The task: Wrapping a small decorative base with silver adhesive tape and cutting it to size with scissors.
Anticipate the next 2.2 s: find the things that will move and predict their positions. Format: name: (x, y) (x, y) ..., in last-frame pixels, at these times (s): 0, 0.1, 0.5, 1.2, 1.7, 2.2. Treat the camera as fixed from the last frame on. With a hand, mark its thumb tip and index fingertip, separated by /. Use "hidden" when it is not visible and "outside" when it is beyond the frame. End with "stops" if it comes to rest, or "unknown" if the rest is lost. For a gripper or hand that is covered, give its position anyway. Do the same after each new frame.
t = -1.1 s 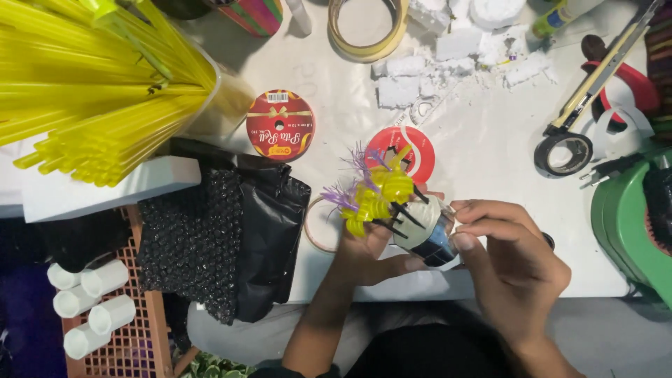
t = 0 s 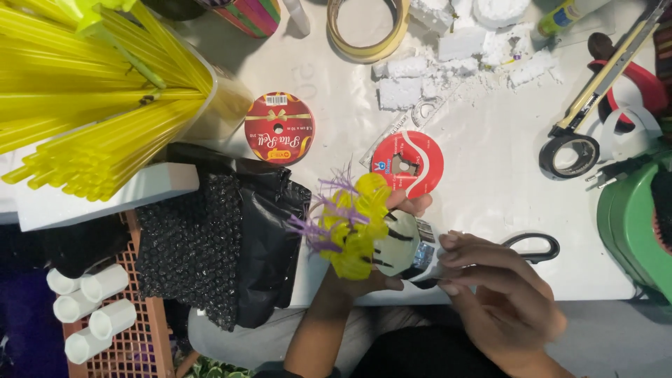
small pot with yellow and purple straw flowers and silver tape: (380, 237) (383, 245) (379, 249) (379, 253) (378, 252) (382, 265)
left hand: (395, 287)/(404, 194) (397, 291)/(405, 200) (385, 261)/(392, 208) (392, 288)/(402, 214) (399, 290)/(403, 214) (403, 296)/(401, 224)
right hand: (444, 282)/(452, 275) (445, 282)/(451, 276) (443, 269)/(448, 262) (438, 272)/(448, 258) (437, 269)/(449, 257) (435, 269)/(448, 247)

